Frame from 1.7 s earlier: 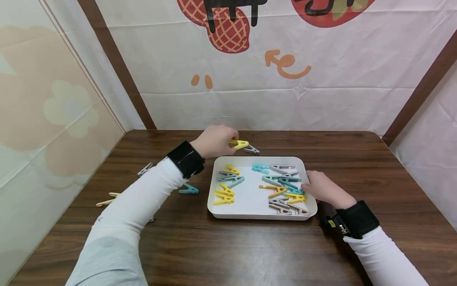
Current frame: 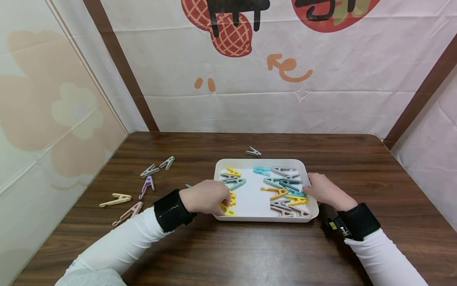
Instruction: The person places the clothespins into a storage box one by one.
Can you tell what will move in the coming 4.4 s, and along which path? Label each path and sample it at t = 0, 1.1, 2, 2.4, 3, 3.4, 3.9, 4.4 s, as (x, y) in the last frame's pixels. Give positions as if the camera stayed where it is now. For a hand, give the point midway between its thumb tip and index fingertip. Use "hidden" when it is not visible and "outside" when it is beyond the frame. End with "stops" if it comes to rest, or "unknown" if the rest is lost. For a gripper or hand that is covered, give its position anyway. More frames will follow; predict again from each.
gray clothespin: (253, 152) (253, 152) (255, 152) (254, 154) (251, 142) (242, 144) (245, 157) (248, 168)
left hand: (216, 210) (240, 157) (244, 152) (240, 153) (235, 144) (227, 146) (230, 160) (233, 170)

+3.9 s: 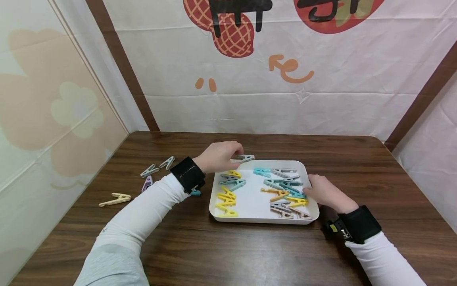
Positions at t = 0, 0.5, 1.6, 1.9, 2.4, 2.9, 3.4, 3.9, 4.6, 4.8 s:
gray clothespin: (246, 158) (248, 169) (248, 175) stops
gray clothespin: (168, 163) (168, 163) (168, 163) (168, 163) (168, 163) (168, 163) (170, 162) (174, 160) (235, 158) (249, 168)
left hand: (231, 161) (234, 170) (233, 175) (232, 174) (196, 159) (162, 157) (160, 165) (164, 163) (222, 162) (237, 170)

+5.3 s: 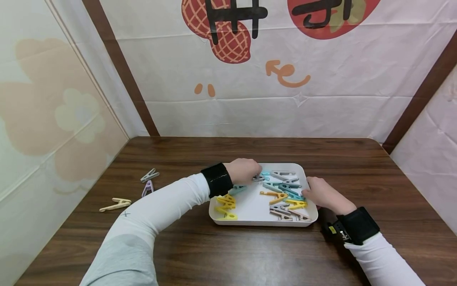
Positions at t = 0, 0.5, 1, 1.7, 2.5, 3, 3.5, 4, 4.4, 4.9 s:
turquoise clothespin: (192, 195) (192, 195) (192, 195) (192, 195) (192, 195) (192, 195) (192, 195) (191, 194) (201, 175) (239, 173)
left hand: (246, 179) (251, 179) (250, 180) (250, 185) (238, 170) (196, 180) (185, 196) (180, 194) (190, 177) (226, 177)

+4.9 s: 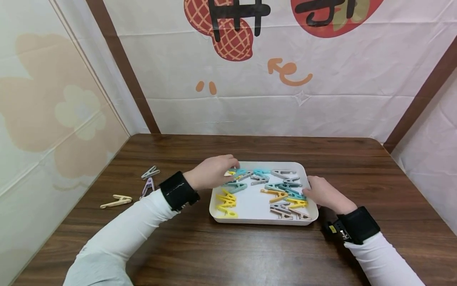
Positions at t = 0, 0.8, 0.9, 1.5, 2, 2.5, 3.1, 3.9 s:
turquoise clothespin: (240, 172) (256, 188) stops
left hand: (227, 175) (244, 191) (245, 191) (245, 189) (199, 162) (155, 161) (149, 172) (173, 155)

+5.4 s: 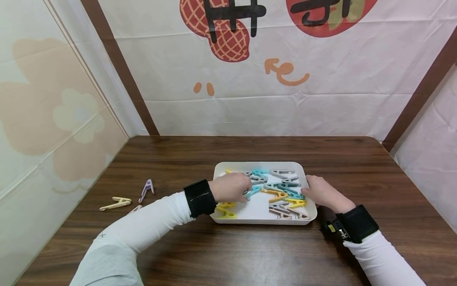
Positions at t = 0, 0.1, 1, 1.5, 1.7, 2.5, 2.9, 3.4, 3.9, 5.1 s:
purple clothespin: (147, 188) (147, 188) (147, 188) (147, 188) (147, 188) (147, 188) (148, 187) (150, 184) hidden (247, 182)
left hand: (239, 198) (239, 197) (240, 194) (214, 172) (186, 163) (144, 194) (141, 192) (139, 191) unknown

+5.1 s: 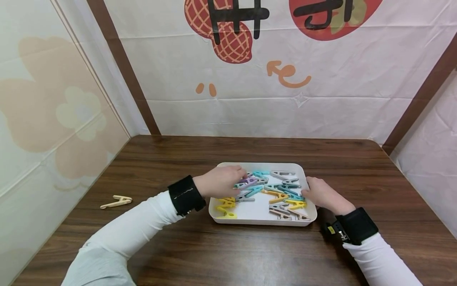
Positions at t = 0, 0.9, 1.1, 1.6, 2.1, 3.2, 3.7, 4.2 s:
purple clothespin: (248, 182) (267, 199) stops
left hand: (234, 187) (251, 199) (253, 199) (251, 199) (232, 184) (116, 193) unknown

